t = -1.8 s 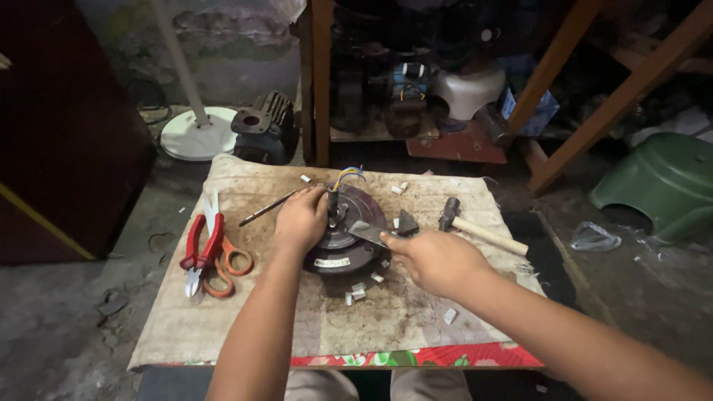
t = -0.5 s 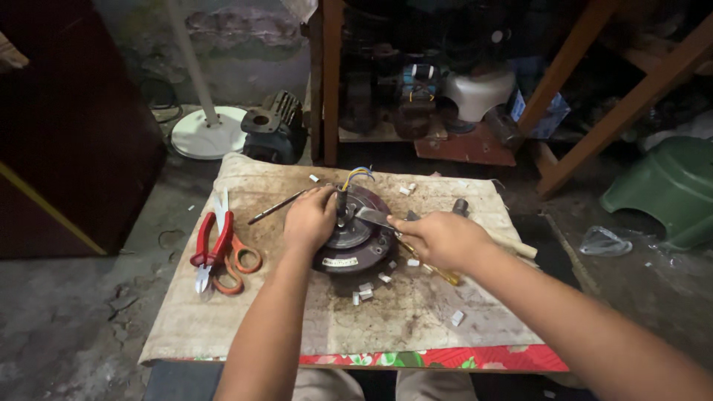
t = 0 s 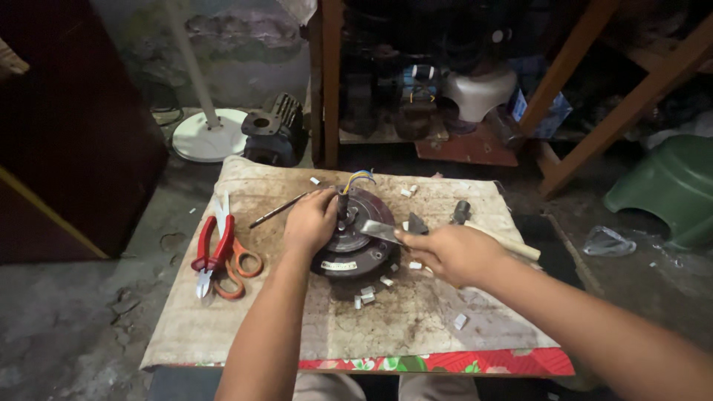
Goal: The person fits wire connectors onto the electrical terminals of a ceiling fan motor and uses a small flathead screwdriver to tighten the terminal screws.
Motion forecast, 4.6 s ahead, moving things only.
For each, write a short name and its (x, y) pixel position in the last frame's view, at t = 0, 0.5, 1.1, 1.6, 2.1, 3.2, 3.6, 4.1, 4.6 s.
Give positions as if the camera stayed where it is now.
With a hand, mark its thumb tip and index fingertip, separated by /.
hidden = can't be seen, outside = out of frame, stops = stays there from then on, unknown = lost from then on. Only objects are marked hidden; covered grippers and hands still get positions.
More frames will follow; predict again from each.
flat metal file with wooden handle: (405, 238) (390, 245) (393, 247) (401, 243) (398, 244) (397, 242) (395, 244) (401, 253) (388, 244)
right hand: (417, 258)/(397, 238) (398, 267)/(383, 240) (400, 270)/(386, 243) (407, 267)/(394, 242) (408, 269)/(393, 242) (400, 260)/(388, 238) (400, 260)/(388, 238) (406, 272)/(389, 243) (393, 260)/(384, 240)

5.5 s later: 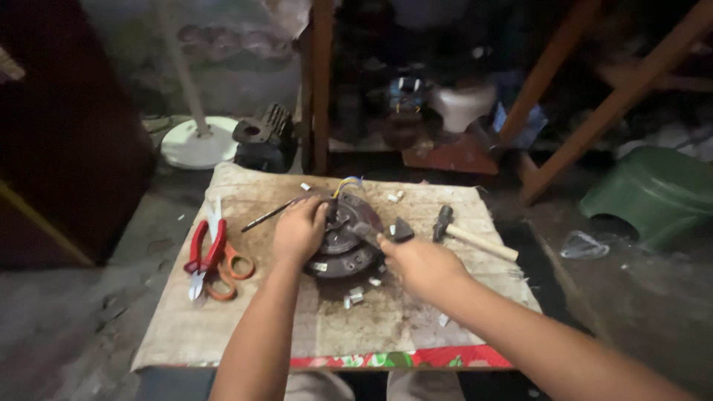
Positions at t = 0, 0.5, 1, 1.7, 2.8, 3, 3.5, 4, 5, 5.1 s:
flat metal file with wooden handle: (384, 245) (441, 224) (445, 241) (455, 245) stops
dark piece of sandpaper: (402, 231) (402, 231) (402, 231) (403, 227) (335, 223) (335, 222) (332, 227) (337, 221) (334, 228) (333, 226)
left hand: (325, 205)/(321, 199) (325, 206)/(324, 204) (325, 203)/(323, 199) (337, 219)/(327, 199) (318, 214)/(322, 204) (319, 210)/(321, 205) (326, 207)/(325, 204) stops
right hand: (392, 261)/(381, 242) (439, 233)/(438, 219) (405, 247)/(395, 222) (401, 237)/(402, 225) (360, 229)/(354, 219) (364, 219)/(360, 206) (351, 243)/(340, 238) (362, 224)/(349, 215) (343, 252)/(335, 249) (339, 257)/(329, 253)

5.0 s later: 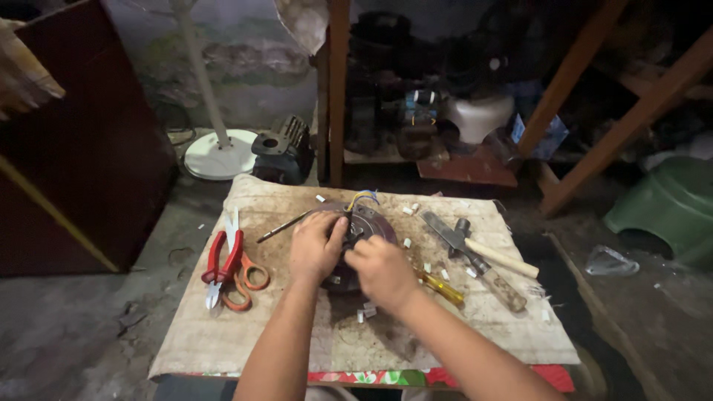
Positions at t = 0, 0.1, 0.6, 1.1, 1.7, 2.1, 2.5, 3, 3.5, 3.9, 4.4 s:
left hand: (343, 220)/(340, 215) (342, 219)/(340, 215) (335, 221)/(327, 220) (334, 226)/(328, 222) (332, 226)/(329, 222) (333, 227)/(328, 222) (333, 228)/(327, 222) (329, 226)/(325, 220) stops
right hand: (358, 266)/(351, 263) (354, 271)/(344, 267) (379, 224)/(380, 213) (365, 231)/(369, 224) (365, 224)/(368, 216) (372, 239)/(375, 230) (363, 221)/(366, 213) (364, 221)/(364, 214) (364, 222)/(366, 213) (362, 226)/(363, 219) (374, 231)/(377, 222)

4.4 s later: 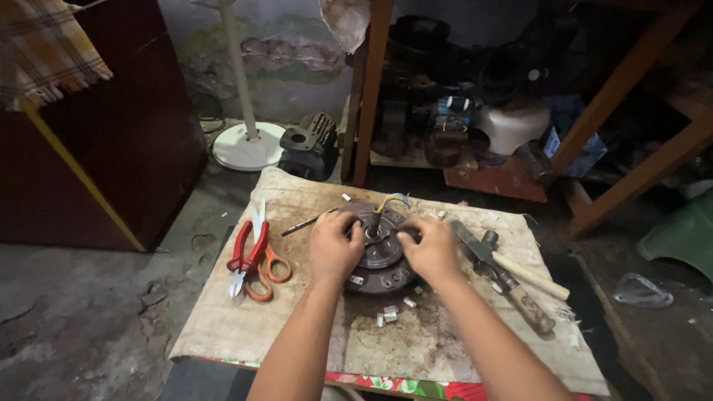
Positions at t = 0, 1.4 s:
right hand: (401, 237)/(405, 228) (403, 249)/(405, 247)

